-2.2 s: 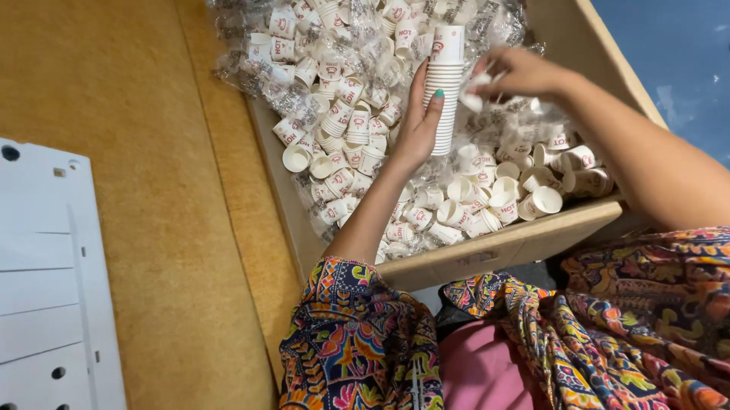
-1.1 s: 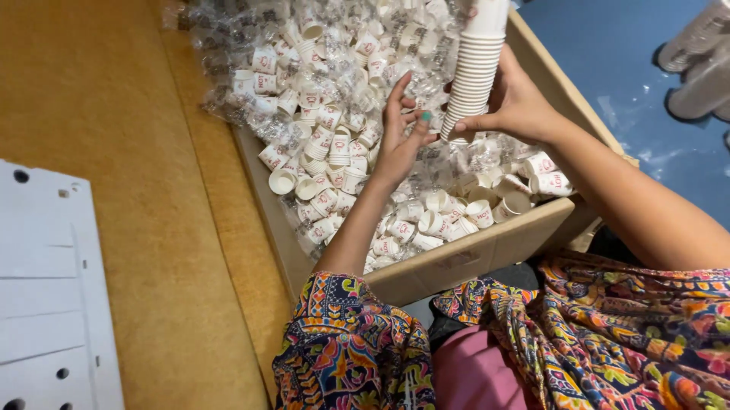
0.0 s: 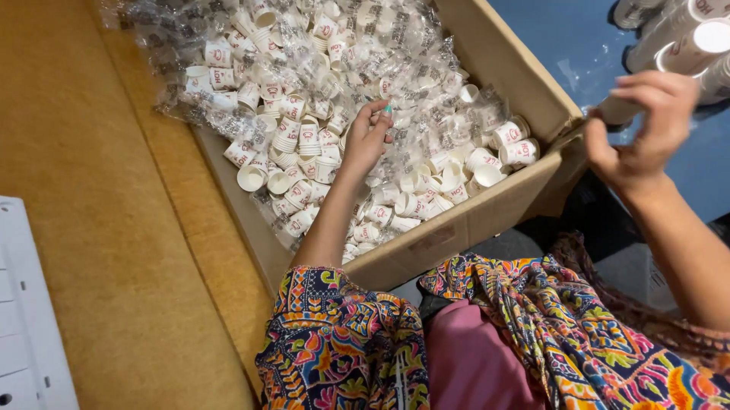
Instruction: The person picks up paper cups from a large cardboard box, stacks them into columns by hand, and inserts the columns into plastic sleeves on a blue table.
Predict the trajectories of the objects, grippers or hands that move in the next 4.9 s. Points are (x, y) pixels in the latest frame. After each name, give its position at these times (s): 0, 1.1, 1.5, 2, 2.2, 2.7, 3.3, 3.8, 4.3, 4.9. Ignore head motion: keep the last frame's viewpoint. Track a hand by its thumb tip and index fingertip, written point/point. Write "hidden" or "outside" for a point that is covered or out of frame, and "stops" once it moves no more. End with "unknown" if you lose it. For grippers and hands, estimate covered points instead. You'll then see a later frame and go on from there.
clear printed plastic sleeve: (477, 123) (499, 116) (578, 107) (601, 66) (602, 63) (592, 58) (523, 137) (691, 20) (716, 23) (693, 62)
left hand: (388, 114)/(387, 104) (441, 108)/(439, 88) (551, 131)/(526, 41) (477, 84)/(507, 101) (489, 97)/(512, 106) (499, 115)/(505, 85) (568, 87)/(574, 43) (669, 55)/(696, 22) (676, 26)/(663, 38) (623, 100)/(617, 102)
right hand: (596, 114)/(623, 92) (527, 84)/(541, 48) (597, 65)/(612, 37) outside outside outside (594, 73)/(594, 70) outside outside (677, 109)/(672, 115)

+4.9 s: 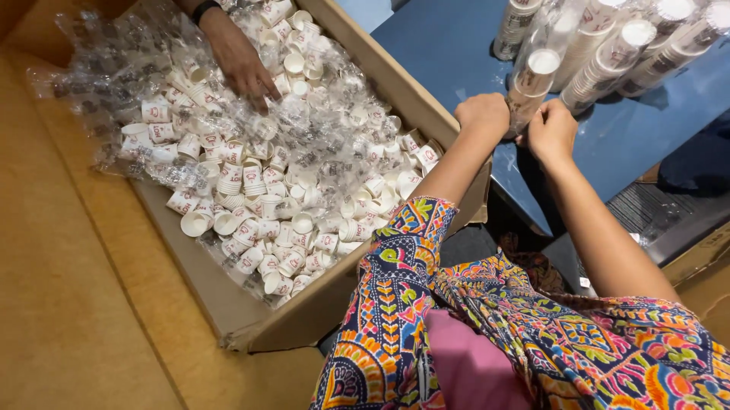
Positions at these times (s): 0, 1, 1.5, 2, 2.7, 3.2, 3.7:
tall stack of white paper cups: (528, 93) (494, 140) (529, 87) (525, 97) (526, 54) hidden hidden
clear printed plastic sleeve: (536, 71) (503, 134) (534, 83) (528, 97) (527, 55) hidden hidden
left hand: (495, 108)/(494, 110) (532, 60)/(527, 58) (551, 87)/(528, 19) (544, 100)/(540, 49) (485, 14)/(495, 27) (438, 19)/(477, 9) (531, 36)/outside
right hand: (540, 109)/(538, 114) (575, 51)/(554, 59) (616, 35)/(634, 32) (545, 86)/(555, 84) (548, 90)/(579, 60) unknown

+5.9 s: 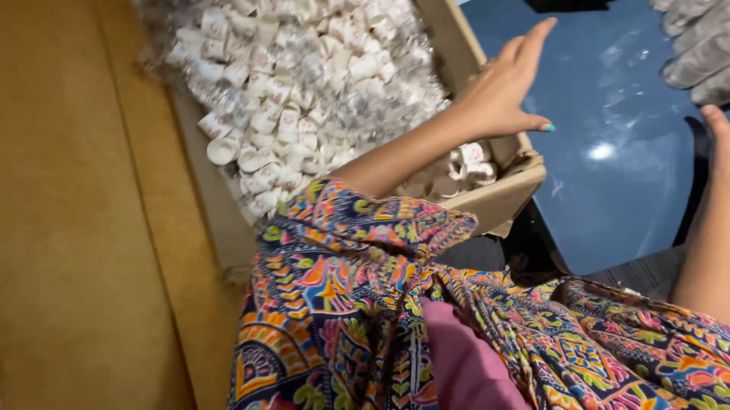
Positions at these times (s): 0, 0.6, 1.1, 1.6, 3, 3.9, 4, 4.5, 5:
stack of white paper cups with red print: hidden hidden (283, 130) (345, 124) (311, 82) (299, 46) (301, 47) (328, 56) (354, 77)
small bunch of nested paper cups: hidden hidden hidden hidden hidden hidden hidden (390, 49) (388, 32)
left hand: (552, 125)/(550, 14) (290, 124)/(264, 110) (299, 130)/(259, 118) (360, 137)/(349, 115) (318, 72)/(315, 66) (294, 47)/(289, 41) (298, 46)/(294, 38) (327, 56)/(322, 42) (355, 79)/(351, 63)
right hand: (704, 105)/(711, 102) (404, 83)/(409, 64) (354, 117)/(344, 83) (398, 121)/(389, 101) (371, 110)/(360, 83) (340, 116)/(335, 113) (343, 117)/(337, 109) (392, 54)/(385, 35) (385, 32)/(378, 20)

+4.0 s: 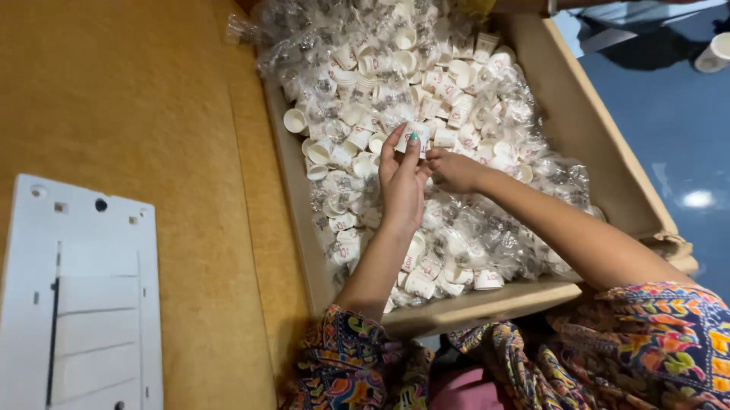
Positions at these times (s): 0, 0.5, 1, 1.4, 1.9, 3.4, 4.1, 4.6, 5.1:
stack of white paper cups with red print: (413, 139) (442, 150) (465, 168) (460, 168) (442, 155) (470, 177) (457, 172) (463, 182) (459, 182)
small bunch of nested paper cups: hidden (515, 151) (516, 135) (472, 159) hidden hidden hidden hidden hidden
left hand: (412, 141)/(405, 126) (443, 155)/(435, 134) (468, 174)/(462, 149) (467, 172)/(459, 149) (438, 163)/(432, 146) (462, 178)/(458, 167) (459, 185)/(448, 162) (463, 173)/(467, 171) (448, 169)/(460, 175)
right hand: (436, 182)/(428, 171) (519, 159)/(509, 133) (515, 138)/(505, 119) (481, 160)/(465, 142) (488, 191)/(489, 172) (495, 186)/(487, 180) (481, 158)/(460, 151) (482, 168)/(472, 149) (513, 178)/(507, 174)

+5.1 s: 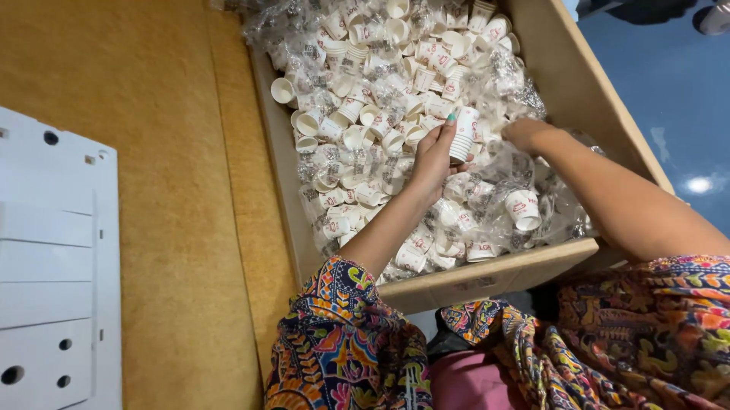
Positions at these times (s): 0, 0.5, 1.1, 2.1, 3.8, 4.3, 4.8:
stack of white paper cups with red print: (462, 134) (468, 133) (472, 135) (468, 126) (424, 104) (428, 103) (436, 104)
few nested white paper cups: hidden hidden hidden hidden (462, 160) (462, 160) (474, 146)
left hand: (451, 119)/(463, 128) (458, 120)/(469, 127) (469, 124)/(473, 136) (465, 117)/(460, 111) (418, 88)/(428, 89) (423, 88)/(432, 87) (434, 91)/(443, 91)
right hand: (516, 145)/(511, 142) (508, 113)/(511, 109) (480, 101)/(463, 117) (489, 99)/(494, 91) (501, 115)/(486, 71) (483, 154)/(476, 141) (491, 125)/(492, 115)

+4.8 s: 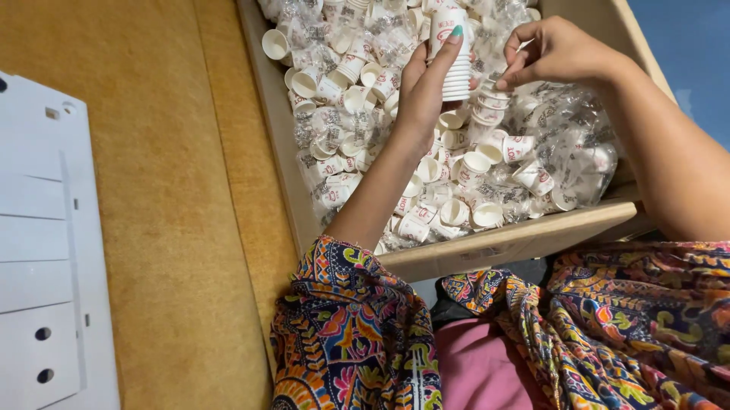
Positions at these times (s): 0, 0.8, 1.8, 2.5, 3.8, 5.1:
stack of white paper cups with red print: (452, 55) (464, 79) (467, 68) (473, 84) (468, 101) (477, 86)
few nested white paper cups: (490, 106) (504, 49) hidden hidden hidden hidden
left hand: (452, 38)/(460, 40) (474, 65)/(474, 65) (470, 58)/(470, 58) (481, 75)/(480, 74) (484, 74)/(477, 87) (484, 71)/(482, 69)
right hand: (507, 83)/(510, 72) (495, 75)/(485, 55) (469, 111)/(467, 99) (515, 42)/(528, 34) (517, 38)/(518, 35) (526, 15)/outside

